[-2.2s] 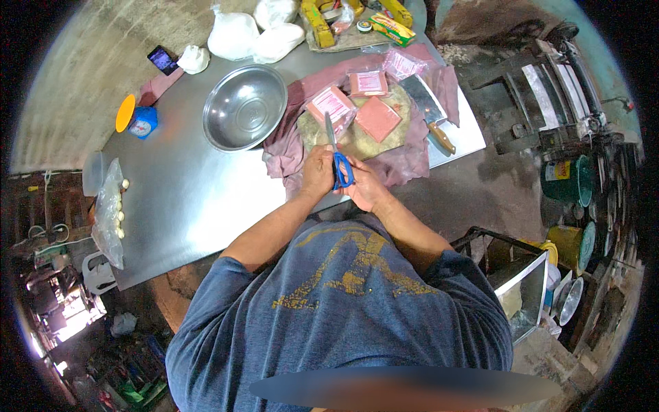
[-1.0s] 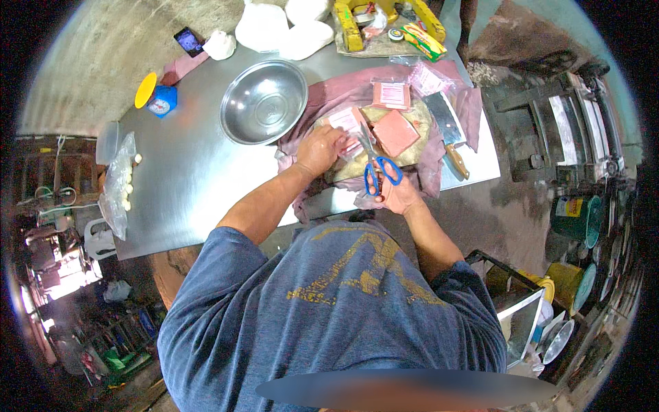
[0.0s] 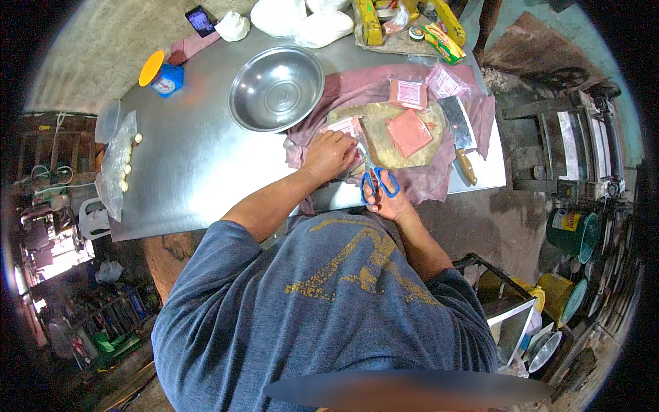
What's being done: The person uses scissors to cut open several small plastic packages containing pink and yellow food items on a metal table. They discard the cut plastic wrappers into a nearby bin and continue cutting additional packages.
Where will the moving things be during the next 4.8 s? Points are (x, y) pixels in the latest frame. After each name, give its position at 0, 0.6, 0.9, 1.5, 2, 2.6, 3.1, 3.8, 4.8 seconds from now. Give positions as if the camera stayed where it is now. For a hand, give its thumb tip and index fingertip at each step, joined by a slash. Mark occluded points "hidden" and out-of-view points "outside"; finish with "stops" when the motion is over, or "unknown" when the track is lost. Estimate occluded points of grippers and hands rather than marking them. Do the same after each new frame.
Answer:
blue-handled scissors: (373, 170) (375, 171) (379, 175) (379, 171) (381, 168) (387, 175) (391, 175) (393, 172) (383, 167)
plastic ham package with label: (347, 134) (348, 142) (351, 148) (349, 148) (354, 150) (355, 158) (359, 160) (364, 161) (355, 153)
left hand: (353, 152)/(353, 143) (353, 159)/(354, 156) (348, 162)/(352, 156) (342, 158)/(345, 147) (354, 148)/(357, 144) (344, 154)/(348, 147) (353, 143)/(353, 137) (357, 155)/(359, 152) (341, 174)/(345, 162)
right hand: (387, 169)/(368, 179) (390, 164)/(370, 178) (394, 168)/(373, 182) (392, 170)/(373, 176) (395, 163)/(373, 172) (401, 177)/(381, 179) (408, 173)/(382, 179) (404, 169)/(390, 177) (388, 156)/(382, 174)

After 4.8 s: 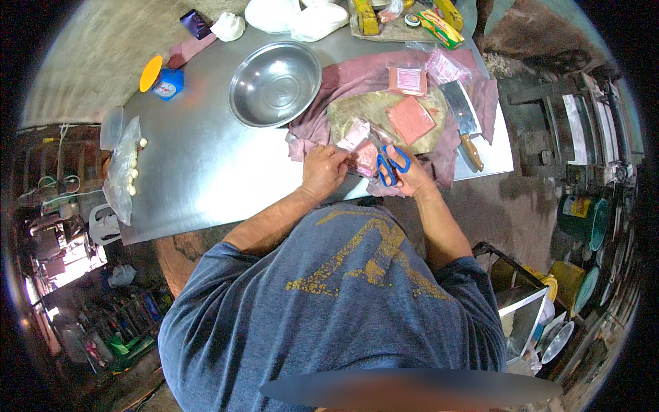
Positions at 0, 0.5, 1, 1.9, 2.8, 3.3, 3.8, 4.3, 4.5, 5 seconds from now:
blue-handled scissors: (386, 156) (391, 162) (396, 203) (408, 172) (402, 176) (400, 190) (380, 185) (388, 179) (390, 180) (379, 185)
plastic ham package with label: (357, 143) (349, 130) (348, 130) (348, 127) (350, 123) (355, 110) (359, 111) (370, 108) (371, 108) (361, 117)
pink slab of sliced ham: (364, 157) (363, 147) (366, 146) (365, 144) (369, 144) (368, 135) (375, 137) (383, 133) (383, 131) (341, 136)
left hand: (344, 165)/(348, 153) (351, 153)/(345, 144) (339, 156)/(341, 146) (349, 149)/(352, 148) (359, 141)/(352, 140) (360, 132)/(345, 124) (368, 136)/(359, 137) (382, 127)/(375, 131) (376, 123)/(371, 127) (337, 118)/(337, 118)
right hand: (390, 144)/(385, 162) (388, 157)/(387, 167) (391, 212)/(398, 201) (403, 170)/(404, 176) (397, 172)/(401, 177) (395, 186)/(403, 187) (381, 192)/(391, 185) (387, 187)/(396, 185) (391, 188)/(397, 186) (376, 187)/(388, 183)

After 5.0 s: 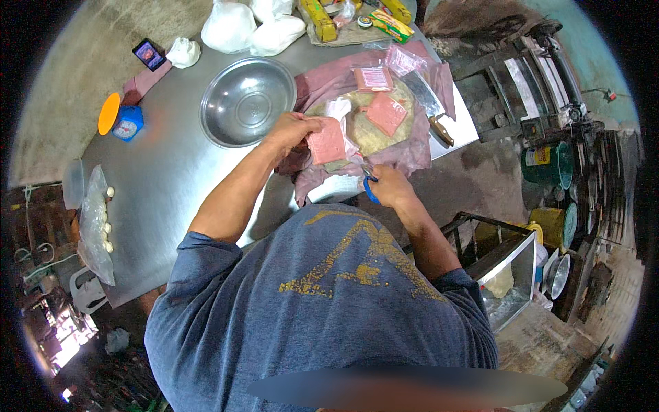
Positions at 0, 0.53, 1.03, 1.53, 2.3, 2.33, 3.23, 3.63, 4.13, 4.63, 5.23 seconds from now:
blue-handled scissors: (368, 180) (368, 179) (388, 175) (436, 168) (438, 185) (439, 183) (381, 169) (385, 173) (352, 186) (352, 186) (341, 186)
plastic ham package with label: (342, 119) (356, 145) (341, 132) (392, 65) (404, 68) stops
pink slab of sliced ham: (326, 141) (389, 116) stops
plastic ham package with label: (374, 79) (374, 79) (374, 79) (374, 79) (364, 87) (364, 86) (323, 122) (329, 116) (321, 142) (321, 143) (308, 144)
left hand: (317, 125)/(315, 126) (374, 105)/(367, 105) (336, 126)/(326, 118) (385, 56)/(378, 52) (363, 76)/(360, 74) (363, 74)/(359, 72) (311, 138)/(315, 140) (336, 135)/(336, 137) (314, 163)/(315, 165) (319, 162)/(319, 165) (306, 164)/(310, 167)
right hand: (366, 183)/(374, 177) (366, 185)/(374, 178) (389, 185)/(389, 175) (433, 174)/(433, 167) (437, 192)/(437, 187) (437, 190)/(437, 184) (384, 174)/(379, 171) (387, 181)/(381, 176) (357, 196)/(352, 188) (356, 195)/(350, 188) (341, 193)/(337, 189)

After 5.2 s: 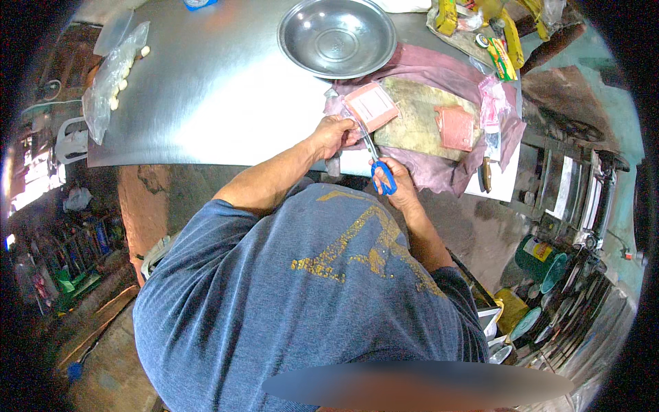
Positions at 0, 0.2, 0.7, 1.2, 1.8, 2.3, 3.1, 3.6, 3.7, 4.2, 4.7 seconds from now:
blue-handled scissors: (377, 163) (377, 160) (406, 163) (375, 157) (376, 149) (374, 144) (378, 143) (406, 178) (404, 181) (397, 184) (398, 183)
plastic ham package with label: (372, 106) (369, 107) (397, 118) (386, 116) (387, 116) (387, 116) (390, 116) (391, 117) (394, 118) (397, 119) (399, 117)
left hand: (356, 123)/(358, 127) (355, 125)/(356, 129) (384, 127)/(381, 133) (361, 127)/(360, 133) (365, 129)/(361, 135) (363, 133)/(359, 138) (340, 106)/(334, 96) (364, 129)/(380, 125) (367, 131)/(381, 128) (374, 132)/(388, 131) (381, 129)/(394, 122)
right hand: (374, 168)/(370, 162) (373, 166)/(371, 160) (402, 172)/(396, 161) (370, 167)/(375, 159) (372, 156)/(375, 152) (368, 149)/(373, 146) (373, 148)/(377, 147) (412, 185)/(406, 179) (408, 189)/(404, 183) (398, 190)/(394, 185) (400, 188)/(392, 183)

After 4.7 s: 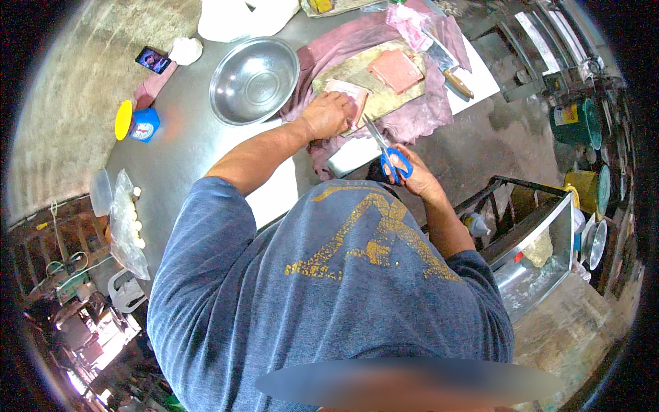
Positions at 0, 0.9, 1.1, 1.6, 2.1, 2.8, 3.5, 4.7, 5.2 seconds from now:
blue-handled scissors: (387, 151) (385, 131) (382, 127) (385, 119) (377, 118) (387, 126) (392, 126) (386, 117) (392, 118)
plastic ham package with label: (347, 101) (352, 94) (350, 89) (347, 81) (340, 95) (342, 96) (345, 105) (354, 103) (356, 102)
left hand: (344, 122)/(349, 108) (356, 101)/(350, 98) (358, 106)/(349, 99) (363, 95)/(355, 90) (347, 111)/(342, 108) (357, 110)/(352, 105) (362, 120)/(358, 119) (364, 123)/(361, 119) (341, 108)/(337, 104)
right hand: (390, 155)/(385, 156) (400, 132)/(382, 141) (397, 128)/(381, 135) (401, 119)/(386, 127) (400, 113)/(378, 125) (405, 124)/(385, 131) (408, 119)/(394, 134) (404, 112)/(388, 125) (406, 117)/(393, 127)

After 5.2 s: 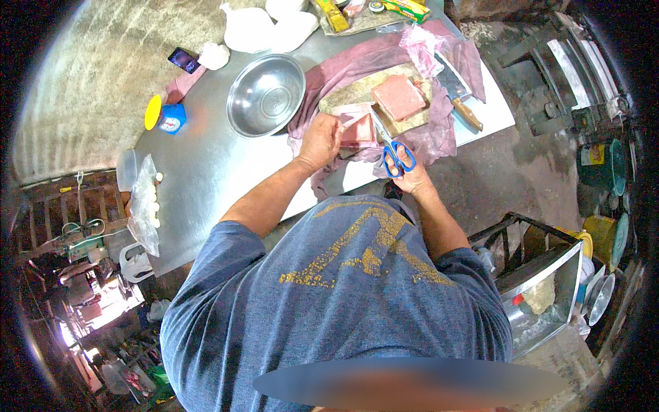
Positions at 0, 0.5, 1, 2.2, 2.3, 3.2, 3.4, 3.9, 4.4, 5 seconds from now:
blue-handled scissors: (391, 145) (390, 143) (392, 146) (394, 139) (394, 142) (399, 147) (400, 147) (392, 161) (386, 150) (384, 144)
plastic ham package with label: (355, 127) (367, 129) (363, 128) (361, 132) (353, 127) (344, 119) (345, 123) (342, 118) (345, 121) (347, 123)
left hand: (342, 131)/(338, 126) (369, 121)/(366, 114) (367, 117)/(363, 114) (348, 123)/(347, 121) (340, 117)/(338, 115) (359, 117)/(353, 109) (359, 116)/(351, 114) (356, 133)/(353, 130) (358, 137)/(358, 133) (360, 141)/(359, 135)
right hand: (403, 146)/(392, 153) (401, 143)/(391, 150) (404, 145)/(393, 151) (409, 137)/(395, 147) (409, 140)/(394, 149) (411, 147)/(397, 149) (413, 147)/(399, 151) (410, 157)/(392, 172) (406, 148)/(384, 158) (399, 138)/(385, 154)

